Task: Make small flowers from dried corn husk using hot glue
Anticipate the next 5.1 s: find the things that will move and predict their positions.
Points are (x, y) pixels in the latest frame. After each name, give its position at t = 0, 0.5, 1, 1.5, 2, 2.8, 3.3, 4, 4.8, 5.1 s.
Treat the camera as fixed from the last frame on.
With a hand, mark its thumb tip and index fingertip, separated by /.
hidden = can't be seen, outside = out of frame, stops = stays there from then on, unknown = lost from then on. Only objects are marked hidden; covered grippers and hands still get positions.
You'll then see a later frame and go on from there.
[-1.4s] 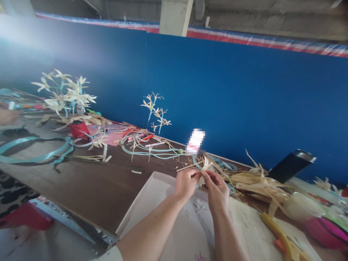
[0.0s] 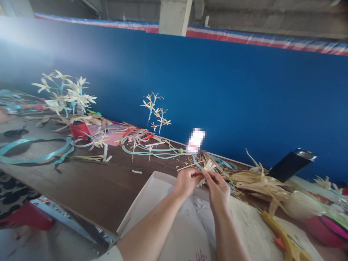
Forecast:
small corn husk flower: (208, 167) (206, 166) (204, 166) (205, 166) (206, 167) (206, 168) (201, 169) (203, 169) stops
left hand: (204, 175)/(207, 172) (201, 174)/(203, 177) (199, 173)/(201, 179) (201, 173)/(205, 173) (200, 172)/(205, 174) (193, 160)/(195, 163) (197, 163)/(194, 170) (197, 161)/(195, 170) stops

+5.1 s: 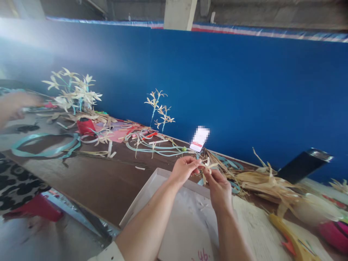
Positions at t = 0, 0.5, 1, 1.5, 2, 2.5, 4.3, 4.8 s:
small corn husk flower: (207, 165) (209, 166) (213, 165) stops
left hand: (202, 159)/(200, 166) (198, 155)/(201, 161) (208, 169)/(208, 167) (209, 169)/(212, 168) (209, 171)/(212, 169) (206, 176)/(213, 164) unknown
right hand: (206, 170)/(204, 172) (207, 171)/(206, 172) (212, 170)/(211, 170) (211, 171)/(210, 170) (213, 171)/(211, 171) (215, 170)/(214, 172) (213, 170)/(212, 170) (212, 170)/(210, 170)

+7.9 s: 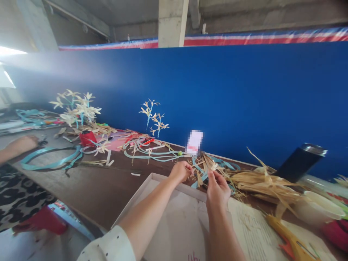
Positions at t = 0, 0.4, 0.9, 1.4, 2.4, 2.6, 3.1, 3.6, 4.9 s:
small corn husk flower: (212, 167) (208, 167) (205, 166) (200, 168) (198, 169) (197, 169) (197, 169) (199, 169) (200, 166)
left hand: (192, 173)/(193, 173) (192, 167)/(195, 165) (193, 164)/(195, 164) (192, 163)/(192, 164) (193, 166)/(193, 167) (193, 165)/(193, 167) (193, 167)/(193, 167) (197, 168)/(198, 170) (199, 168)/(200, 167)
right hand: (210, 171)/(210, 171) (204, 169)/(204, 172) (202, 170)/(201, 171) (198, 171)/(198, 173) (198, 174)/(197, 173) (197, 174)/(197, 173) (197, 174)/(196, 173) (199, 173)/(199, 173) (199, 172)/(199, 170)

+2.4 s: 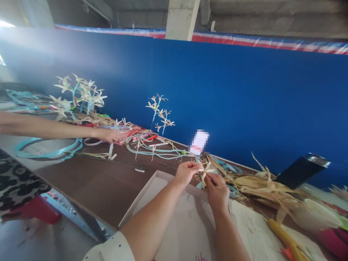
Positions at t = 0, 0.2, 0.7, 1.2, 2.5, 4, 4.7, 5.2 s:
left hand: (202, 167)/(201, 168) (202, 166)/(201, 168) (202, 168)/(201, 168) (206, 170)/(207, 171) (209, 170)/(208, 168) (210, 172)/(210, 172) (208, 172)/(208, 173) (209, 174)/(210, 176)
right hand: (205, 176)/(203, 174) (205, 175)/(203, 174) (205, 175)/(204, 174) (207, 174)/(206, 175) (207, 174)/(206, 171) (212, 174)/(211, 171) stops

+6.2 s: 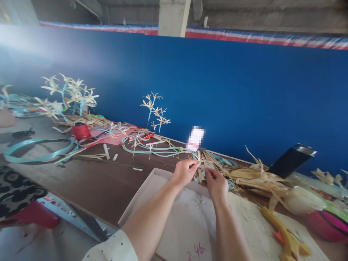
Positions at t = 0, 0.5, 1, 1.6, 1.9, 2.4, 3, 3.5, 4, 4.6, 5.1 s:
small corn husk flower: (199, 160) (198, 160) (198, 159) (199, 160) (203, 161) (206, 162) (205, 162) (205, 164) (203, 162) (197, 160) (198, 162)
left hand: (199, 163)/(201, 167) (199, 164)/(201, 169) (199, 163)/(201, 166) (200, 164)/(202, 168) (202, 165)/(204, 167) (205, 168)/(207, 168) (204, 167)/(205, 170) (205, 166)/(204, 170) (203, 164)/(202, 170) stops
right hand: (206, 169)/(204, 169) (196, 178)/(198, 182) (201, 177)/(200, 181) (209, 166)/(210, 168) (210, 166)/(210, 167) (210, 166)/(210, 166) (210, 167)/(209, 166) (210, 166)/(210, 167) (209, 167)/(208, 168) (258, 169)/(260, 169) unknown

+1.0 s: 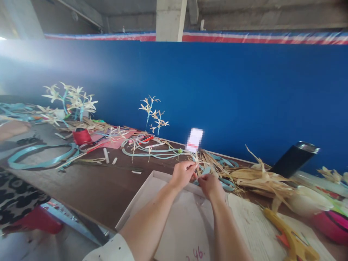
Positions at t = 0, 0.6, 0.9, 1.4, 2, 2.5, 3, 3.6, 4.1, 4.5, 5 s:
small corn husk flower: (196, 161) (197, 161) (201, 163) (204, 163) (203, 164) (203, 165) (201, 164) (195, 162) stops
yellow hot glue gun: (288, 235) (288, 235) (288, 235) (288, 235) (288, 235) (288, 235) (288, 235) (288, 235) (288, 235) (306, 238) (346, 245)
left hand: (197, 165)/(200, 168) (198, 166)/(200, 169) (200, 167)/(203, 168) (203, 169)/(205, 170) (202, 169)/(204, 172) (203, 168)/(203, 172) (200, 166)/(201, 172) stops
right hand: (200, 179)/(199, 183) (207, 168)/(208, 170) (208, 167)/(209, 168) (208, 168)/(208, 167) (208, 168)/(208, 168) (208, 168)/(208, 169) (207, 169)/(207, 169) (253, 169)/(257, 169) unknown

